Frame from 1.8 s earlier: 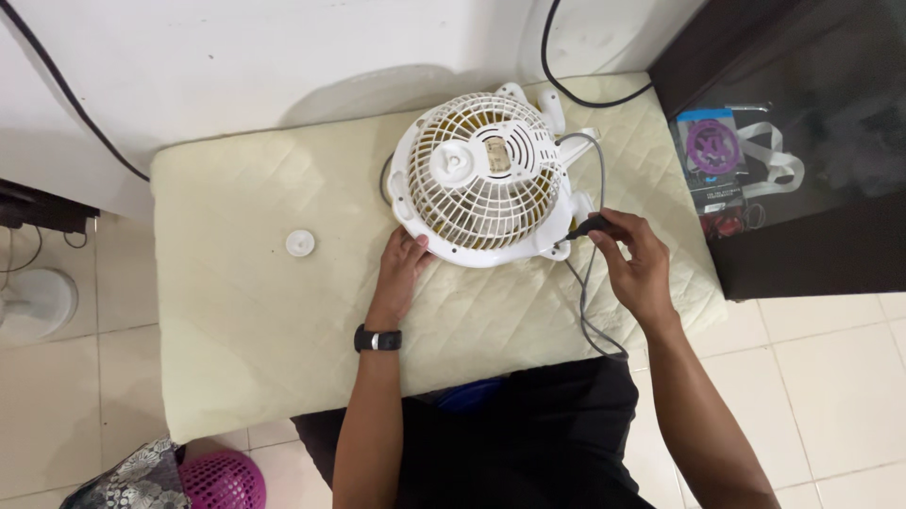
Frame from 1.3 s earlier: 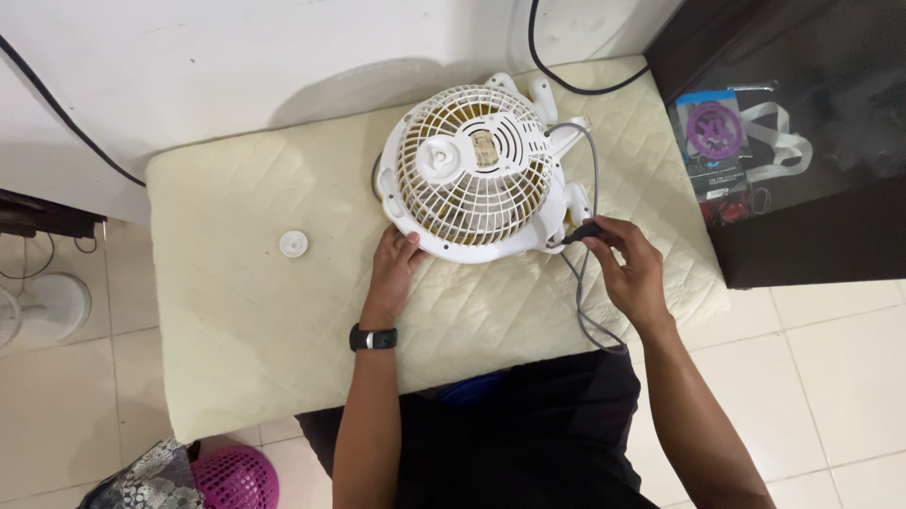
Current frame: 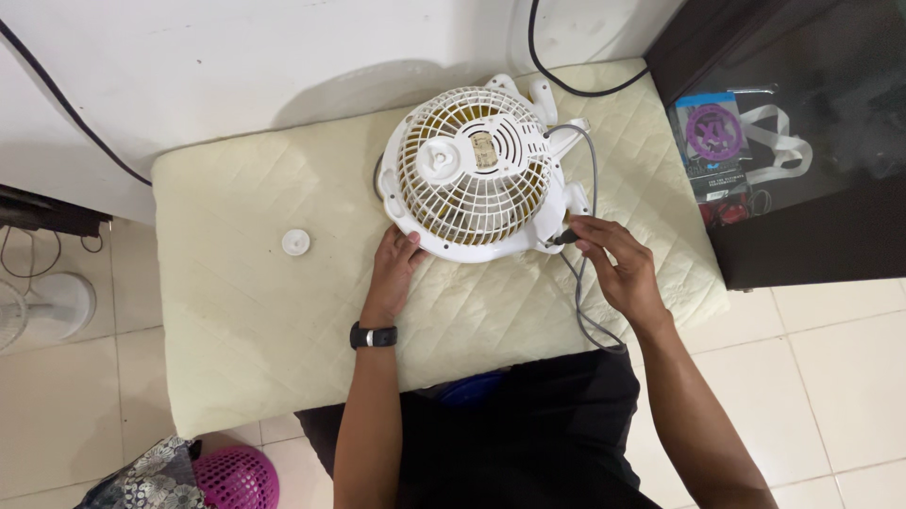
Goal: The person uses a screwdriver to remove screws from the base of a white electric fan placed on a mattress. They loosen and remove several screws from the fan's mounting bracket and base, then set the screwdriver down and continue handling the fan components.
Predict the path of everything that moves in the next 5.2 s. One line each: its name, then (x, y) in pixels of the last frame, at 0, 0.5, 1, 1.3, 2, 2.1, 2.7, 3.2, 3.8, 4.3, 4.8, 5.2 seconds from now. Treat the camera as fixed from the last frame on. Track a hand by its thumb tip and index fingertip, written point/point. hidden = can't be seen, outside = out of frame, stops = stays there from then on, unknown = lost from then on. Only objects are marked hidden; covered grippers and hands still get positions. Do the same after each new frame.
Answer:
black-handled screwdriver: (568, 238) (566, 238) (564, 224) (557, 225) (551, 236) (552, 228) (547, 241) (569, 247) (438, 248) (449, 244) (438, 247) (440, 247)
right hand: (582, 242)/(575, 227) (572, 245)/(576, 233) (560, 249)/(562, 234) (570, 244)/(555, 240) (569, 254)/(559, 245) (571, 247)/(557, 241) (557, 255)/(558, 253) (569, 261)/(570, 243) (447, 264)/(433, 246) (454, 253)/(444, 236) (449, 256)/(427, 243) (451, 259)/(433, 230)

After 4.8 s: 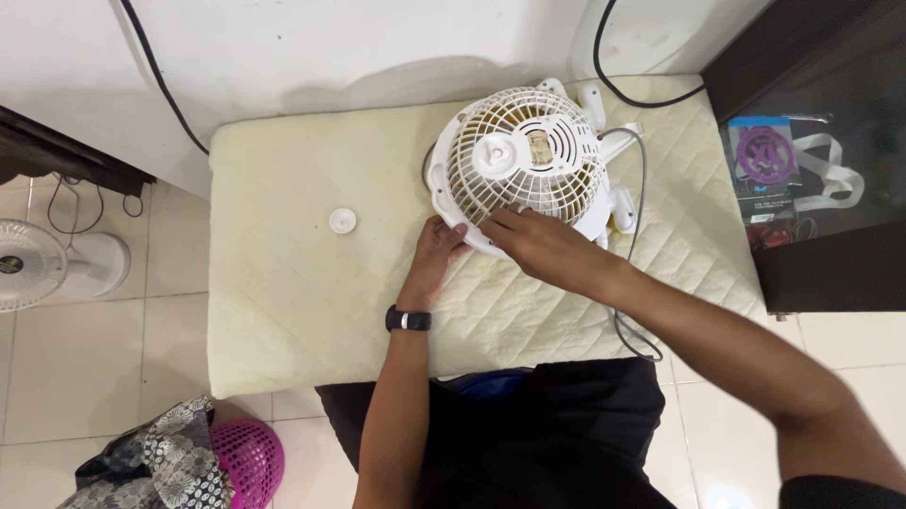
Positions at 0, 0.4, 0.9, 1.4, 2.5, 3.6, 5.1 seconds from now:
black-handled screwdriver: (495, 238) (497, 238) (515, 244) (533, 249) (616, 188) (572, 241) (548, 239)
left hand: (460, 226)/(458, 213) (461, 228)/(459, 213) (462, 227)/(460, 214) (467, 231)/(463, 222) (493, 255)/(487, 237) (518, 251)/(493, 224) (517, 253)/(489, 221)
right hand: (505, 248)/(486, 233) (506, 251)/(491, 221) (499, 248)/(493, 234) (533, 260)/(539, 240) (625, 202)/(612, 200) (567, 245)/(574, 227) (556, 252)/(558, 220)

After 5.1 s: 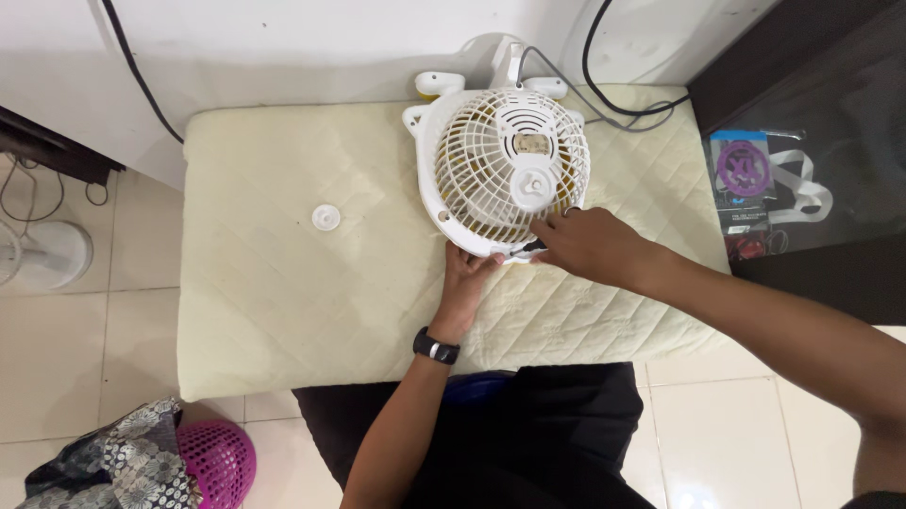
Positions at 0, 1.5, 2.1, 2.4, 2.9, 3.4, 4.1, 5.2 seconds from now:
black-handled screwdriver: (532, 246) (564, 265) (554, 254) (547, 248) (542, 250) (518, 253) stops
left hand: (501, 258)/(474, 225) (465, 241)/(444, 223) (476, 251)/(458, 212) stops
right hand: (540, 260)/(543, 227) (568, 267)/(572, 255) (555, 259)/(559, 241) (543, 254)/(549, 238) (533, 257)/(538, 241) (530, 263)/(523, 244) (540, 255)/(515, 236) (531, 264)/(518, 240)

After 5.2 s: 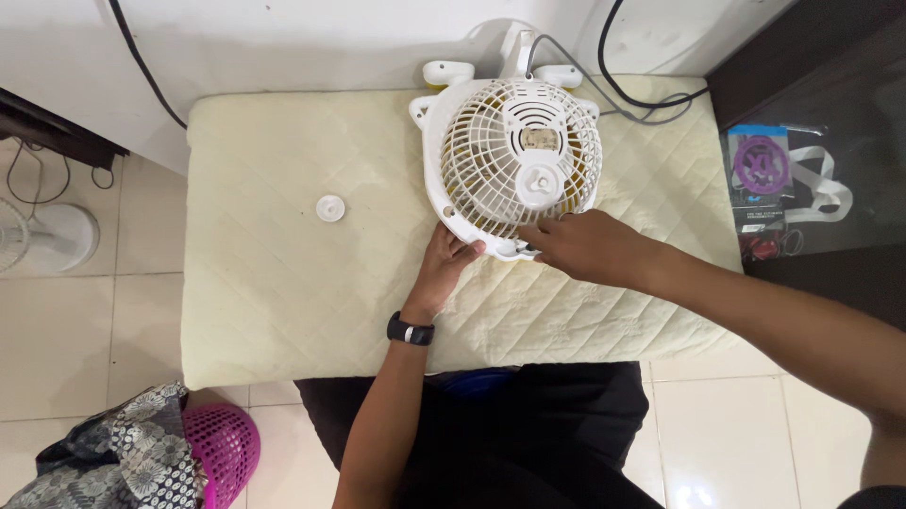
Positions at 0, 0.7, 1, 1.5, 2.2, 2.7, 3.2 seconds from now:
black-handled screwdriver: (527, 246) (549, 244) (662, 203) (623, 196) (604, 194) stops
right hand: (541, 261)/(529, 235) (551, 256)/(549, 232) (653, 216)/(664, 196) (622, 199)/(633, 182) (604, 206)/(615, 191) (602, 200)/(613, 188) (602, 198)/(623, 201)

